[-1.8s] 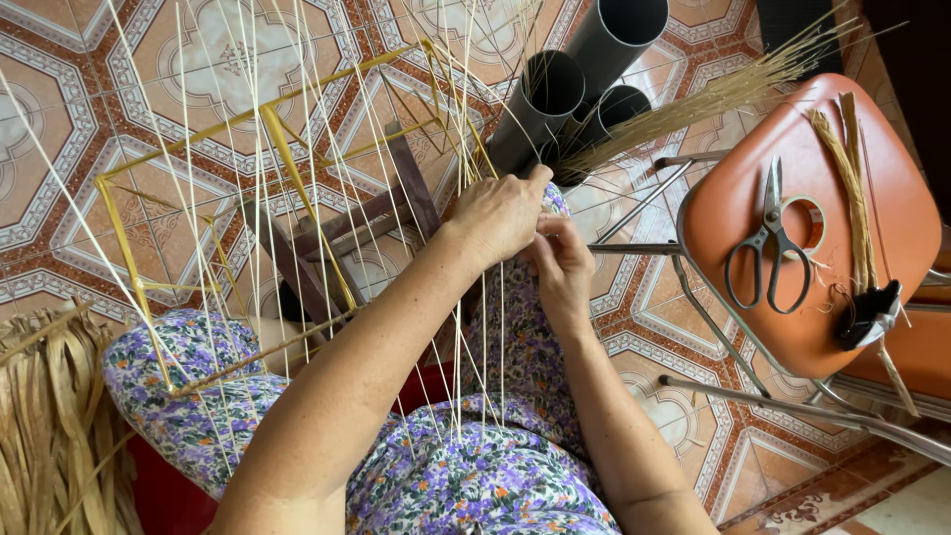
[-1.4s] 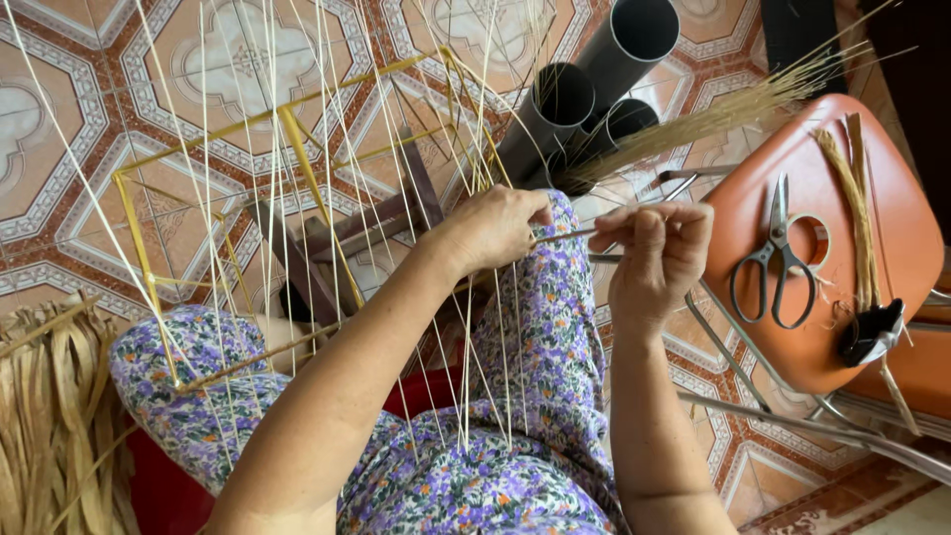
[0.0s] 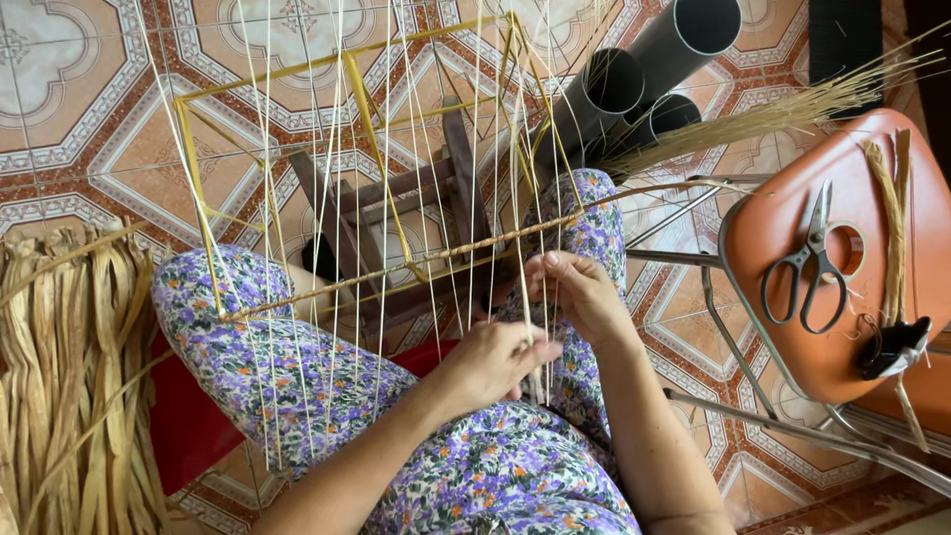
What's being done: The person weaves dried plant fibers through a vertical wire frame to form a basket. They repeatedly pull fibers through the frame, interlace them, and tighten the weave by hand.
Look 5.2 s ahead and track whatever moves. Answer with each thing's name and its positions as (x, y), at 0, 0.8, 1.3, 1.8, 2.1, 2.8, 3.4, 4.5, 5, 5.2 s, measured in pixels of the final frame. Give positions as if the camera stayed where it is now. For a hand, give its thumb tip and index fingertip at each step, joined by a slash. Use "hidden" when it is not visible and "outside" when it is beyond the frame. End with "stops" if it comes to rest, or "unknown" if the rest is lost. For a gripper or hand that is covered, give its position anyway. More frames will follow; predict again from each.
yellow wire basket frame with white stakes: (380, 171) (389, 171) (384, 171) (389, 168) (396, 166) (423, 166) (419, 173) (437, 181) (439, 167) (448, 170)
thin brown binding fiber: (639, 190) (639, 190) (639, 190) (639, 190) (639, 190) (622, 182) (571, 182) (565, 177) (561, 170) (587, 169)
left hand: (550, 348)/(541, 347) (269, 352)/(274, 331) (237, 353)/(240, 338) (251, 362)/(228, 343) (281, 361)/(285, 339) (427, 344)/(463, 357) (422, 361)/(456, 361) (295, 323)/(271, 306) (126, 402)/(110, 402) (125, 399)/(108, 411)
right hand: (552, 254)/(533, 265) (546, 255)/(536, 265) (552, 246)/(550, 255) (618, 212)/(611, 197) (589, 192)/(563, 204) (596, 213)/(575, 204) (592, 214)/(580, 188) (586, 194)/(580, 200) (584, 208)/(585, 171) (607, 204)/(610, 165)

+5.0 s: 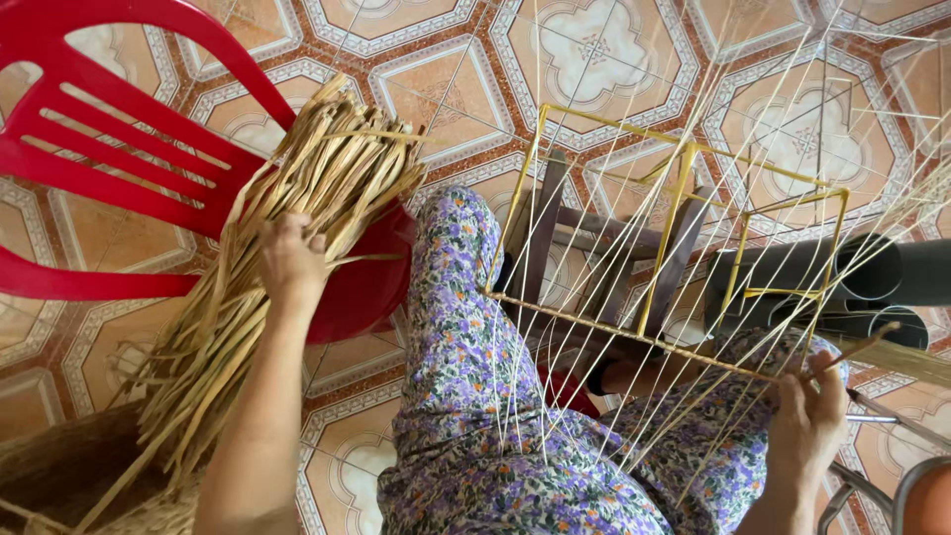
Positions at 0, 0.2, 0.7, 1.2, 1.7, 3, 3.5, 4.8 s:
yellow wire basket frame with white stakes: (666, 245) (672, 253) (668, 238) (668, 238) (668, 238) (671, 232) (691, 245) (659, 112)
small dark wooden stool: (602, 256) (602, 256) (602, 256) (602, 256) (602, 256) (602, 256) (602, 256) (623, 262)
dried plant fiber strand: hidden (290, 232) (355, 141) (807, 355) hidden (646, 359) (842, 489) (763, 418)
thin brown binding fiber: (847, 354) (883, 375) stops
left hand: (317, 233)/(307, 223) (314, 228)/(296, 228) (374, 151)/(382, 134) (460, 244)/(458, 222) (353, 238)/(345, 233) (481, 265)/(494, 251) (532, 251)/(520, 252) (393, 188)/(387, 163)
right hand: (794, 381)/(818, 354) (820, 395)/(849, 368) (753, 341)/(753, 315) (912, 346)/(902, 327) (839, 340)/(852, 328) (553, 281)/(552, 277) (867, 434)/(839, 434) (639, 299)/(658, 274)

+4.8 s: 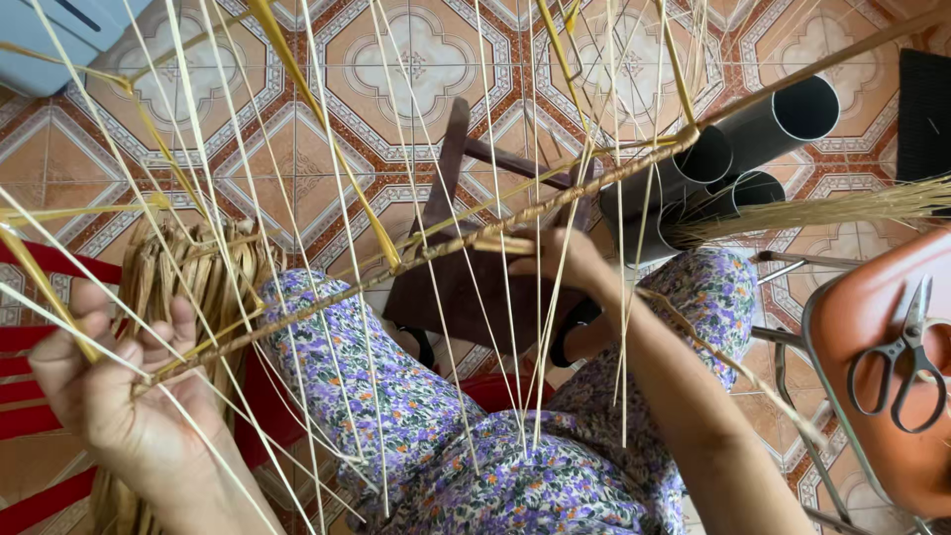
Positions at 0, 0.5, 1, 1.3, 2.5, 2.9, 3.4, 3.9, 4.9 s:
yellow wire basket frame with white stakes: (334, 149) (349, 133) (355, 137) (381, 135) (510, 209) (514, 206) (500, 200) (493, 180) (493, 180)
small dark wooden stool: (490, 245) (480, 244) (482, 187) (489, 205) stops
dried plant fiber strand: (669, 312) (652, 213) (628, 196) (637, 223) (697, 388) (669, 349) (650, 339) (594, 325) (461, 290)
left hand: (133, 348)/(102, 335) (152, 341)/(116, 319) (174, 344)/(141, 328) (199, 342)/(163, 329) (365, 307)/(352, 292) (349, 302)/(358, 290) (330, 311)/(353, 300) (328, 340)/(350, 334) (299, 311)/(302, 310)
right hand: (516, 271)/(523, 238) (508, 188)/(515, 182) (569, 168)/(569, 156) (540, 229)/(562, 216) (755, 338)/(741, 322) (696, 294)/(685, 281) (681, 286)/(670, 270) (717, 292)/(727, 249) (364, 299)/(368, 287)

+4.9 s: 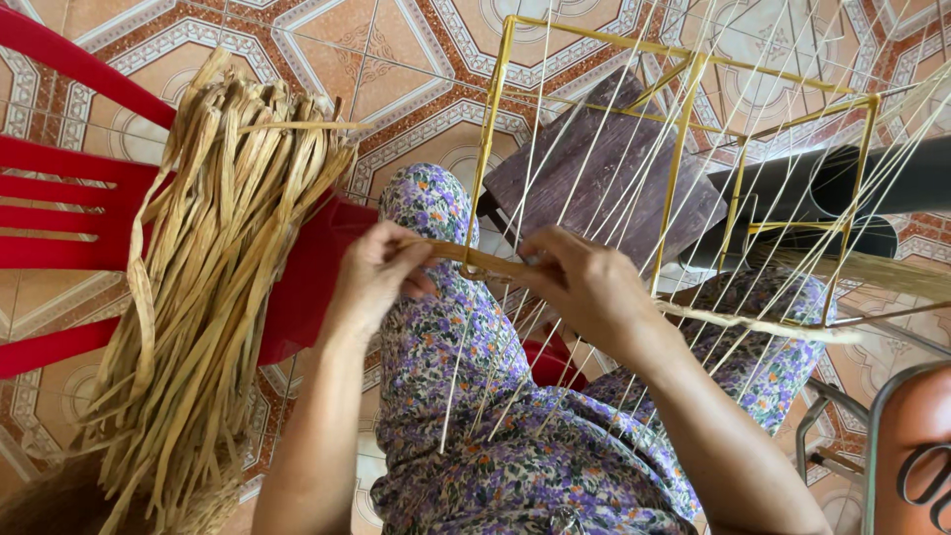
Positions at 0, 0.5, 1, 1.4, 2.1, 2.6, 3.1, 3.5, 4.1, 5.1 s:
dried plant fiber strand: (624, 300) (558, 317) (630, 353) (618, 348) (615, 343) (611, 348) (596, 341) (579, 340) (591, 335) (674, 241)
left hand: (423, 246)/(425, 245) (373, 258)/(370, 252) (540, 313)/(546, 294) (482, 278)/(483, 257) (489, 293)/(493, 268) (483, 278)/(492, 265) (480, 249)/(480, 245) (489, 255)/(493, 250) (493, 245)/(494, 251) (520, 266)/(511, 274)
right hand: (525, 272)/(528, 259) (529, 320)/(530, 305) (575, 332)/(587, 293) (566, 328)/(578, 311) (568, 338)/(573, 299) (618, 295)/(588, 282) (502, 258)/(505, 257) (516, 241)/(528, 228) (557, 299)/(572, 298) (574, 295)/(575, 281)

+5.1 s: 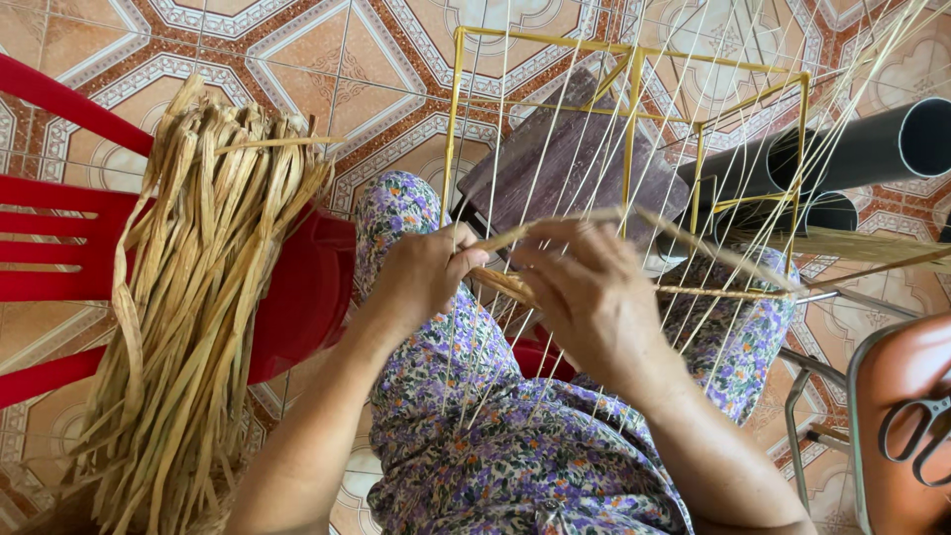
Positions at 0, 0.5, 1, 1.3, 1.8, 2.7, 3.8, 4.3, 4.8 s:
dried plant fiber strand: (617, 213) (563, 126) (619, 292) (614, 308) (600, 323) (562, 317) (589, 327) (589, 327) (624, 335)
dried plant fiber strand: hidden hidden hidden hidden hidden hidden (282, 286) (718, 302) hidden
left hand: (481, 254)/(473, 263) (468, 245)/(476, 241) (487, 247)/(495, 253) (462, 230)/(466, 224) (499, 265)/(501, 259) (504, 238)/(514, 243) (317, 254)/(333, 238) (511, 320)/(516, 300) (517, 251)/(513, 243)
right hand: (526, 273)/(526, 260) (525, 216)/(518, 220) (549, 275)/(553, 246) (557, 283)/(554, 274) (544, 255)/(534, 230) (532, 268)/(541, 258) (585, 278)/(574, 254) (755, 258)/(730, 239) unknown

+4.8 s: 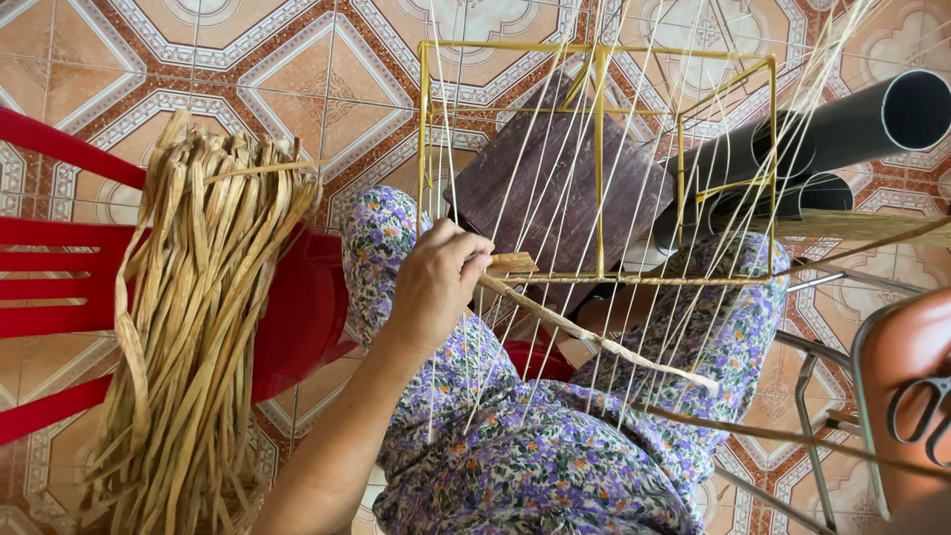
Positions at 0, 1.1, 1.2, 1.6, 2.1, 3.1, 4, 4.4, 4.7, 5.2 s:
dried plant fiber strand: (580, 333) (541, 320) (566, 322) (622, 237) (623, 356) (591, 302) (574, 305) (590, 314) (583, 307) (588, 325)
dried plant fiber strand: hidden (723, 273) (728, 270) (741, 282) (744, 305) (743, 326) (710, 129) (694, 94) (613, 85) (753, 231)
left hand: (490, 257)/(486, 250) (487, 256)/(478, 246) (491, 256)/(482, 244) (505, 270)/(503, 269) (490, 262)/(493, 256) (502, 236)/(506, 235) (522, 257)/(514, 266) (515, 253)/(514, 248) (512, 238)/(514, 241) (535, 258)/(543, 252)

